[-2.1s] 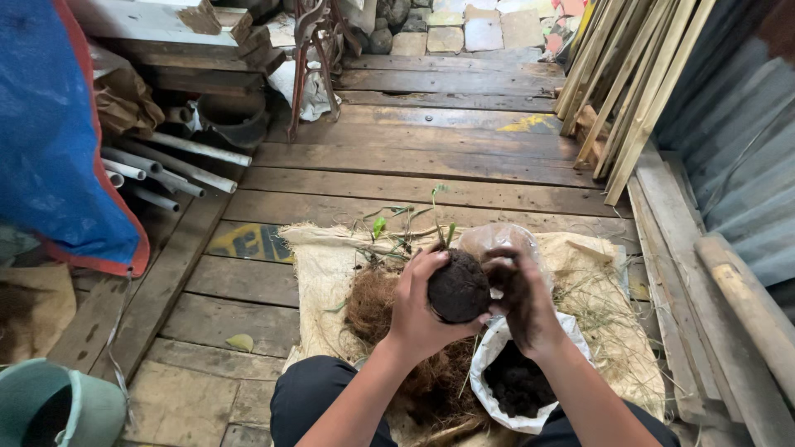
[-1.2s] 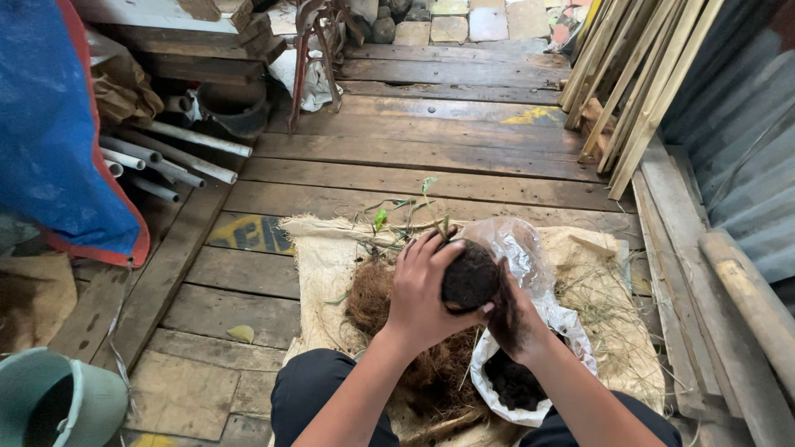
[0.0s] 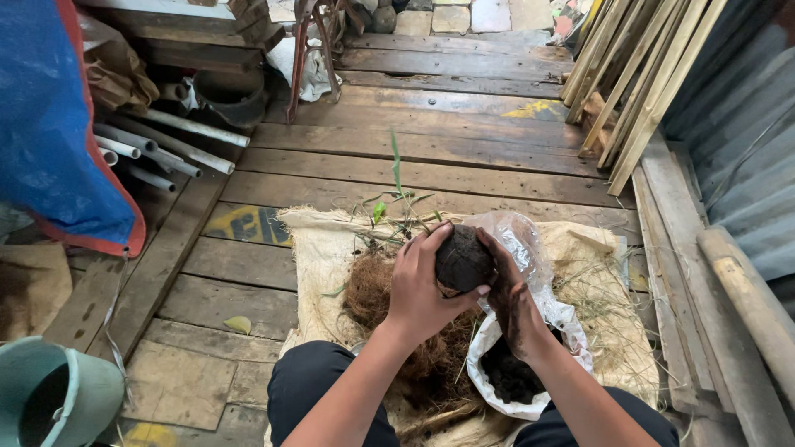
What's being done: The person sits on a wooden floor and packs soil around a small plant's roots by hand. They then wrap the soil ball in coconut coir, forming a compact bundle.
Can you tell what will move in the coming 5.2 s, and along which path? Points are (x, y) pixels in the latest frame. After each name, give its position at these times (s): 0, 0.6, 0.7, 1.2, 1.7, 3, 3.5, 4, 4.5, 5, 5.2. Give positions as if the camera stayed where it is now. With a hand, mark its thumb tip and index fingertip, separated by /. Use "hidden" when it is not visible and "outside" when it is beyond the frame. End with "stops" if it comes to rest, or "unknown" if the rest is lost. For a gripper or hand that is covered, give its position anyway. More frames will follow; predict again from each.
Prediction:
soil ball with small green plant: (462, 261) (464, 263) (464, 264) (464, 266) (470, 266) (469, 277) stops
left hand: (485, 289)/(447, 228) (482, 299)/(450, 227) (479, 301)/(450, 229) (479, 300)/(451, 230) (487, 302)/(453, 232) (484, 307)/(461, 246) (486, 314)/(460, 241) (486, 315)/(461, 250) (480, 309)/(463, 246) (482, 309)/(463, 243) (487, 312)/(461, 244)
right hand: (528, 287)/(481, 233) (479, 272)/(483, 239) (480, 274)/(484, 238) (464, 280)/(475, 244) (501, 255)/(477, 241) (485, 279)/(475, 249) (487, 270)/(475, 246) (507, 261)/(467, 250) (496, 269)/(478, 248) (514, 268)/(482, 245) (515, 263)/(472, 250)

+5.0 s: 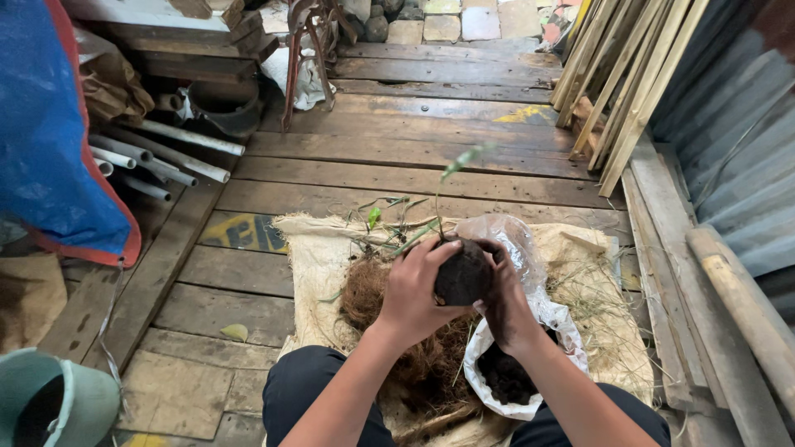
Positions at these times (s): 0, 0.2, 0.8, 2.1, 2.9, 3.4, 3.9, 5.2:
soil ball with small green plant: (462, 273) (463, 276) (455, 277) (459, 285) (463, 329) (484, 356) (476, 359) (459, 325)
left hand: (477, 309)/(456, 243) (482, 311)/(454, 244) (481, 312)/(444, 246) (414, 271)/(437, 245) (409, 323)/(455, 301) (448, 325)/(481, 321) (450, 325)/(472, 338) (431, 303)/(458, 305)
right hand: (506, 267)/(476, 245) (508, 263)/(466, 251) (495, 263)/(466, 252) (450, 298)/(490, 230) (486, 296)/(480, 279) (522, 334)/(502, 319) (515, 334)/(498, 320) (481, 374)/(497, 365)

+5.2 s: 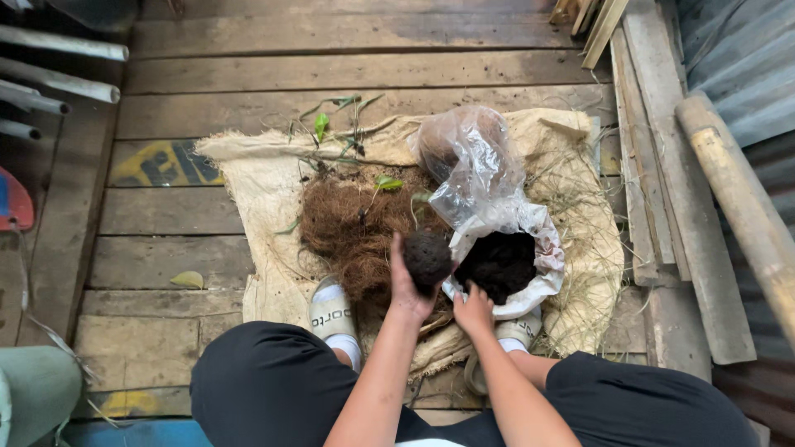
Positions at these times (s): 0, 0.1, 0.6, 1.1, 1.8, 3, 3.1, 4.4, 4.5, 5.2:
right hand: (455, 290)/(471, 277) (460, 281)/(476, 269) (484, 267)/(499, 242) (484, 264)/(500, 246) (480, 273)/(499, 254) (493, 257)/(512, 249) (496, 255)/(503, 249) (504, 230)/(489, 244) (509, 228)/(491, 238) (506, 238)/(498, 252)

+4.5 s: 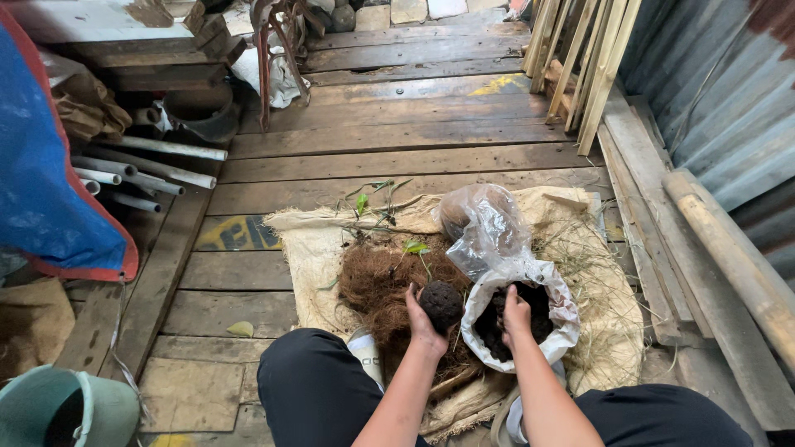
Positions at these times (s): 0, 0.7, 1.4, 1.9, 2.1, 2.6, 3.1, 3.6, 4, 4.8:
right hand: (512, 277)/(498, 289) (511, 287)/(506, 304) (494, 300)/(498, 301) (501, 294)/(504, 294) (499, 294)/(504, 293) (511, 290)/(517, 295) (518, 285)/(516, 288) (515, 279)/(506, 284) (518, 275)/(510, 281) (535, 276)/(521, 283)

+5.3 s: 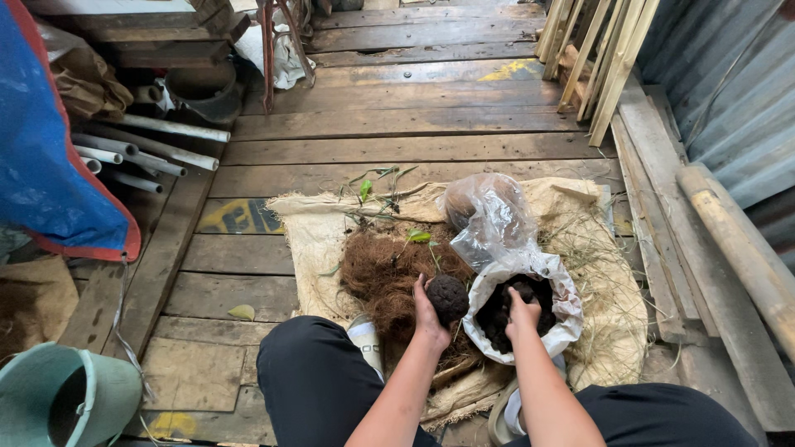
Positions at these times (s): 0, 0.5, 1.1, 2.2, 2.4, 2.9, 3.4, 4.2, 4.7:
right hand: (509, 279)/(516, 278) (505, 294)/(522, 292) (519, 283)/(532, 288) (551, 272)/(533, 269) (554, 269)/(530, 275) (556, 273)/(531, 282) (563, 275)/(529, 281) (519, 264)/(507, 275) (522, 267)/(505, 282)

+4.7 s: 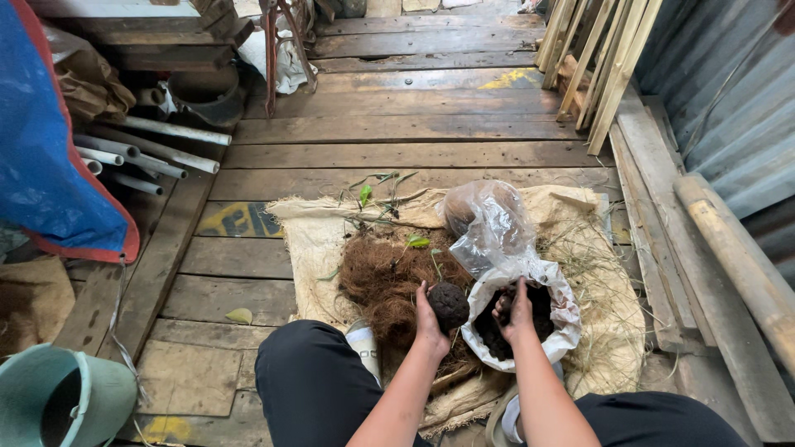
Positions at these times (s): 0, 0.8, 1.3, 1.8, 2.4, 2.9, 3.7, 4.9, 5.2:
handful of dark soil: (509, 302) (511, 298) (511, 297) (516, 301) (514, 302) (512, 302) (509, 299) (525, 297) (524, 296)
right hand: (521, 271)/(504, 286) (507, 276)/(503, 278) (526, 274)/(512, 281) (528, 271)/(513, 276) (523, 270)/(517, 281) (525, 272)/(516, 281) (530, 277)/(512, 276) (546, 273)/(526, 285) (546, 272)/(525, 284)

